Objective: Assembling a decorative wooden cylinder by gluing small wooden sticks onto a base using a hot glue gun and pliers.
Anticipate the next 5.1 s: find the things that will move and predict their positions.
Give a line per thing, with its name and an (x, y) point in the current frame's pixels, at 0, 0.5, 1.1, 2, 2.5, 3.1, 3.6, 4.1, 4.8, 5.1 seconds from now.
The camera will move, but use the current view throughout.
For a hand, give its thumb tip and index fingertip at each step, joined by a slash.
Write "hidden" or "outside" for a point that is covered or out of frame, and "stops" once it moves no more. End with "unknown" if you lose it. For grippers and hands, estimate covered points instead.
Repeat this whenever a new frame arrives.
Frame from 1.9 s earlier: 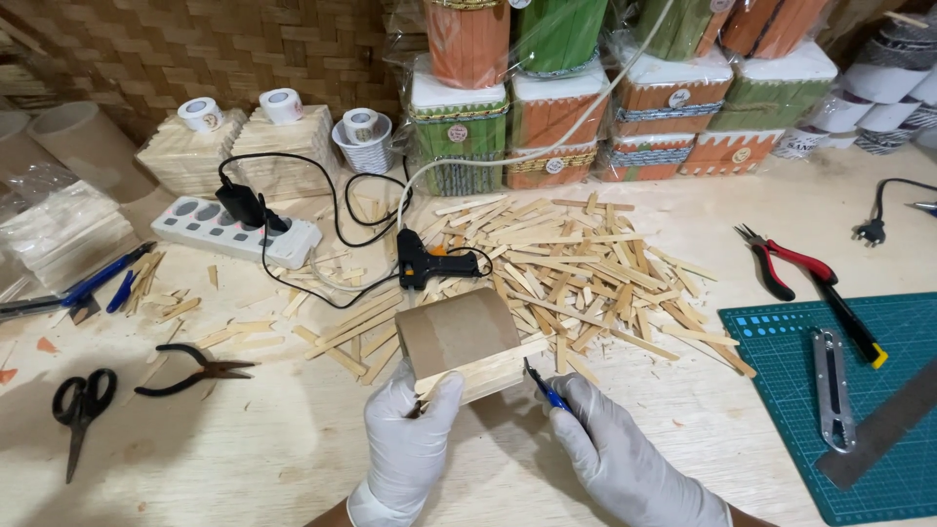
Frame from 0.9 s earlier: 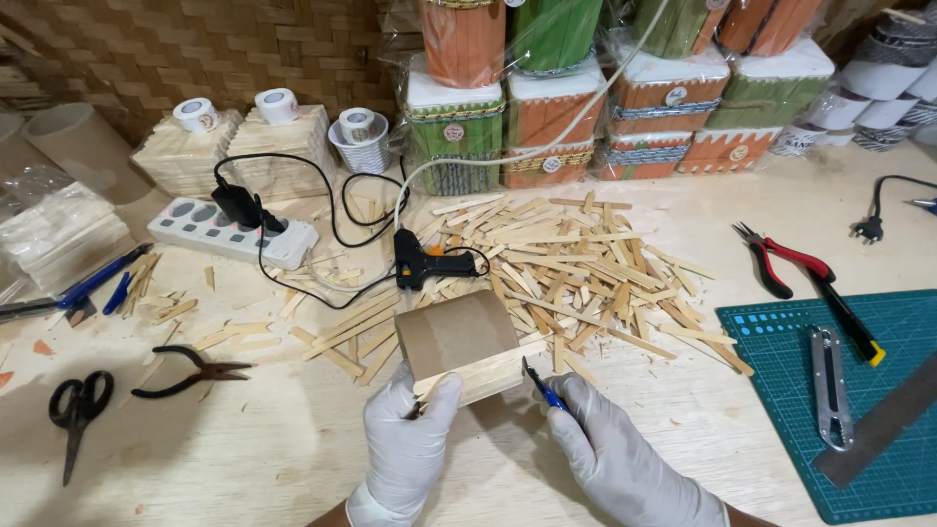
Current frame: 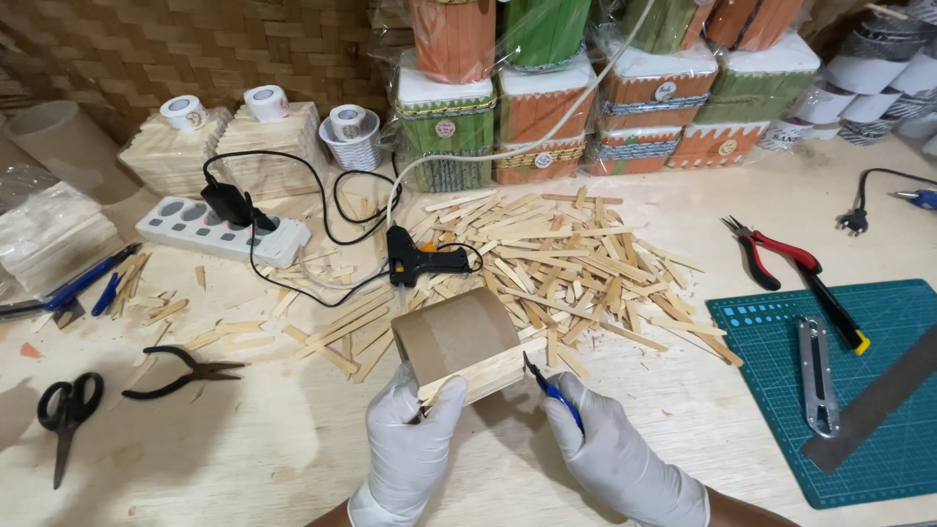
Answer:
cardboard cylinder with glued sticks: (457, 343) (459, 341) (414, 340) (397, 367) stops
blue-handled cutting pliers: (552, 391) (561, 363) (609, 340) (613, 390) (603, 409) (611, 387) (598, 398) (589, 397) (585, 395) (583, 386)
wooden craft stick: (485, 365) (502, 331) (543, 295) (560, 390) (549, 411) (543, 366) (533, 373) (533, 376) (530, 375) (530, 368)
left hand: (458, 380)/(455, 357) (460, 380)/(458, 351) (451, 396)/(421, 385) (556, 394)/(585, 429) (533, 404)/(563, 459) (534, 383)/(560, 376) (528, 383)/(550, 387) (530, 385)/(547, 398) (527, 384)/(546, 382) (529, 376)/(545, 371)
right hand: (551, 402)/(553, 406) (561, 381)/(560, 389) (606, 355)/(593, 347) (620, 418)/(591, 370) (594, 427)/(596, 396) (603, 402)/(598, 374) (589, 415)/(584, 394) (579, 413)/(565, 376) (575, 404)/(559, 383) (574, 399)/(559, 359)

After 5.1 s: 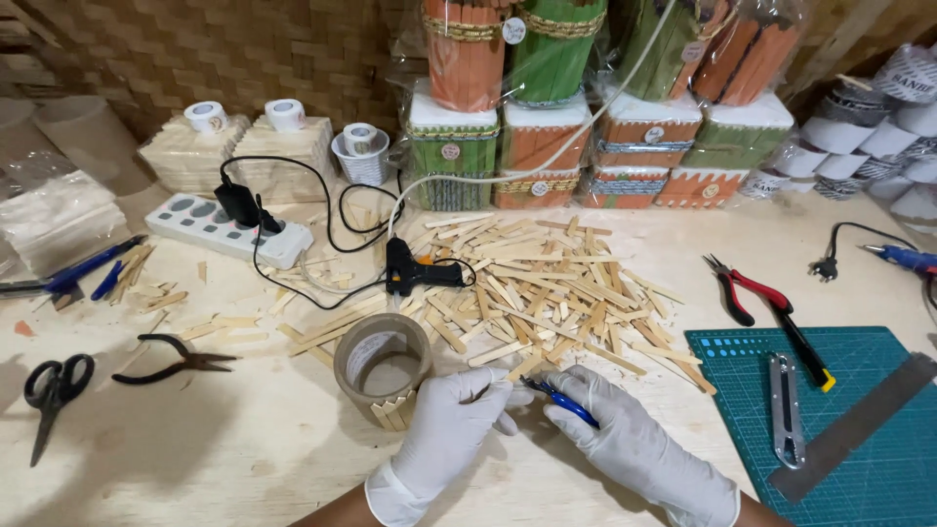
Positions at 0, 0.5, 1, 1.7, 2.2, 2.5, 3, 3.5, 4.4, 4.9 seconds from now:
wooden craft stick: (511, 376) (519, 381) (524, 379) (526, 385) stops
left hand: (509, 383)/(525, 380) (514, 390)/(530, 415) (518, 390)/(534, 407) (521, 392)/(539, 415) (522, 394)/(543, 412) (525, 396)/(543, 412) (521, 397)/(542, 414) (523, 399)/(544, 411) (525, 399)/(546, 415) (521, 395)/(541, 406)
right hand: (551, 411)/(540, 373) (560, 408)/(549, 370) (553, 419)/(549, 380) (560, 415)/(554, 376) (560, 418)/(547, 379) (560, 420)/(552, 386) (554, 421)/(551, 379) (554, 418)/(549, 386) (551, 413)/(557, 390) (547, 407)/(547, 384)

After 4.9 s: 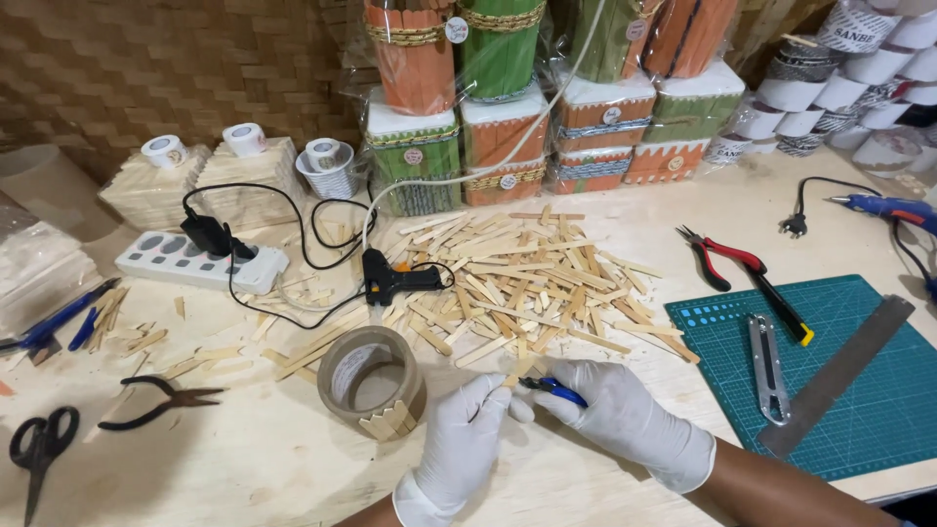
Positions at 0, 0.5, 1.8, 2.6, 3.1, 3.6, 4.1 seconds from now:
blue-handled cutting pliers: (555, 388) (562, 378) (582, 369) (576, 360) (560, 390) stops
wooden craft stick: (511, 381) (491, 364) (524, 396) (509, 365) stops
left hand: (506, 389)/(526, 397) (486, 375)/(506, 393) (521, 396)/(533, 406) (502, 381)/(510, 391) (497, 379)/(502, 381) stops
right hand: (534, 397)/(533, 373) (551, 388)/(567, 372) (551, 384)/(555, 388) (560, 367)/(577, 376) (549, 401)/(551, 387) (549, 406)/(560, 404) (547, 407)/(555, 402)

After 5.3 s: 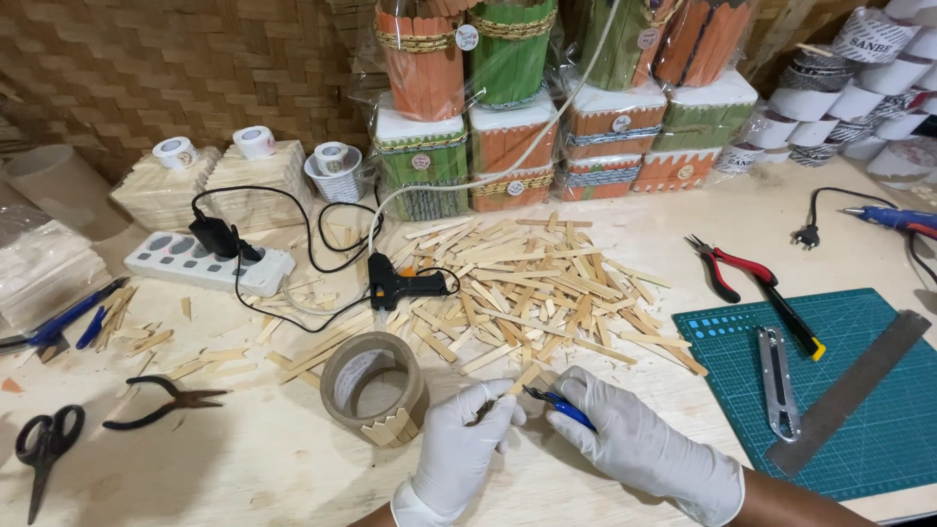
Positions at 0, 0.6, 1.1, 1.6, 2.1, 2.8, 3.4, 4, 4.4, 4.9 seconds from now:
blue-handled cutting pliers: (562, 405) (568, 405) (561, 397) (582, 382) (572, 401) (570, 411) (572, 416) (571, 416) stops
wooden craft stick: (518, 385) (523, 394) (515, 381) (494, 378) (512, 376) (520, 389) stops
left hand: (511, 401)/(520, 381) (521, 405)/(531, 393) (504, 393)/(515, 400) (482, 373)/(504, 388) (502, 388)/(512, 391) (516, 396)/(522, 398) (514, 403)/(525, 404) stops
right hand: (551, 417)/(551, 405) (550, 412)/(551, 394) (560, 411)/(544, 373) (566, 392)/(578, 373) (558, 412)/(572, 398) (559, 419)/(544, 386) (563, 422)/(543, 407) (562, 425)/(543, 402) (559, 422)/(551, 403) (555, 423)/(544, 394)

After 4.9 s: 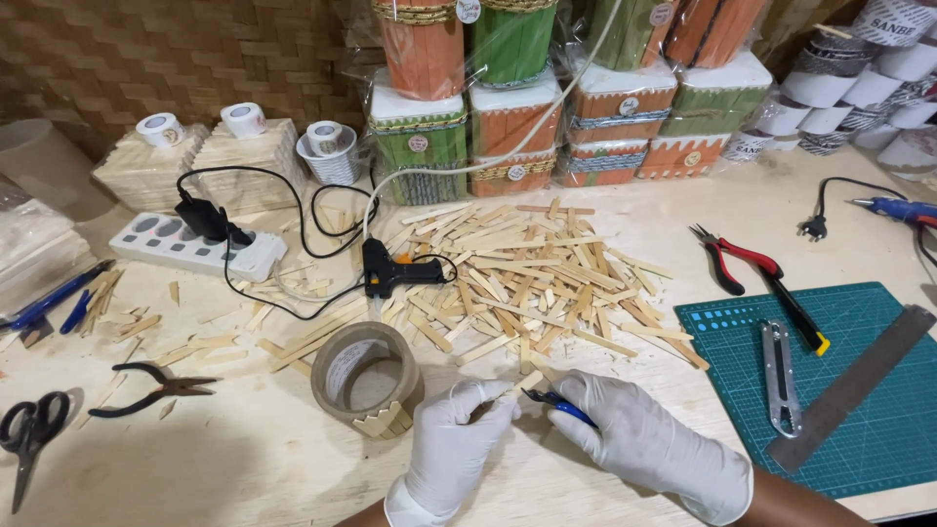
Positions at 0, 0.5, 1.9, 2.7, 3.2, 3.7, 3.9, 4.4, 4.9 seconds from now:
blue-handled cutting pliers: (562, 405) (563, 406) (573, 403) (568, 402) (564, 400) (577, 402) (577, 402) (566, 401) (578, 390)
wooden craft stick: (521, 386) (522, 387) (531, 390) (516, 413) (514, 407) (509, 418) (504, 413) (491, 407) (493, 372)
left hand: (511, 399)/(519, 393) (514, 396)/(521, 397) (522, 398)/(527, 399) (532, 410)/(544, 409) (530, 403)/(540, 409) (516, 386)/(526, 370) (512, 381)/(523, 363) (500, 370)/(510, 366) (486, 369)/(502, 367)
right hand: (553, 416)/(542, 386) (550, 414)/(543, 396) (556, 393)/(546, 385) (550, 389)/(566, 405) (556, 384)/(564, 396) (591, 317)/(599, 260) (571, 341)/(572, 326) (593, 459)/(578, 370) (562, 422)/(590, 381)

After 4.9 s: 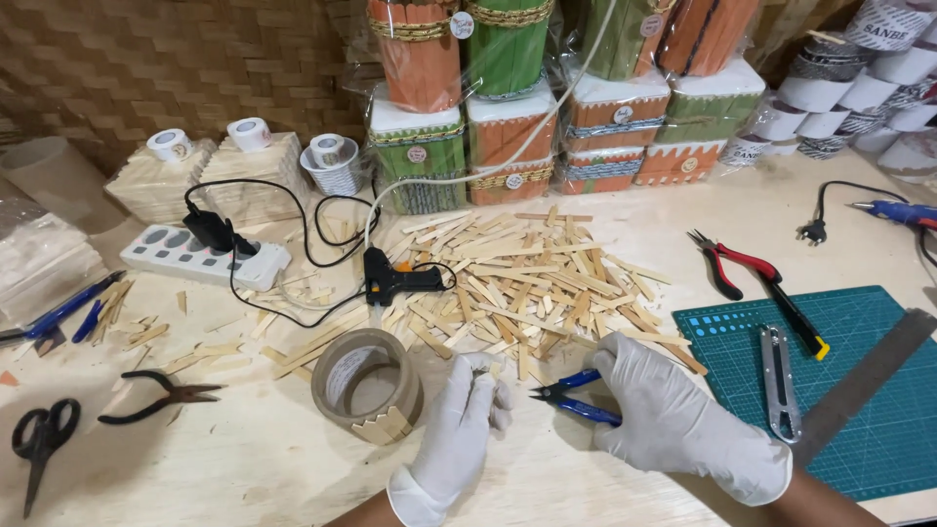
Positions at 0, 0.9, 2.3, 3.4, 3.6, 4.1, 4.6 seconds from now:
wooden craft stick: (492, 378) (502, 385) (502, 392) (509, 399) (509, 398) stops
left hand: (485, 375)/(501, 373) (504, 389)/(513, 389) (506, 396)/(516, 385) (516, 404)/(525, 393) (513, 406)/(519, 389) stops
right hand: (561, 427)/(588, 386) (563, 407)/(543, 364) (562, 412)/(542, 383) (554, 418)/(548, 396) (553, 418)/(553, 399) (553, 401)/(565, 408) (554, 414)/(572, 412)

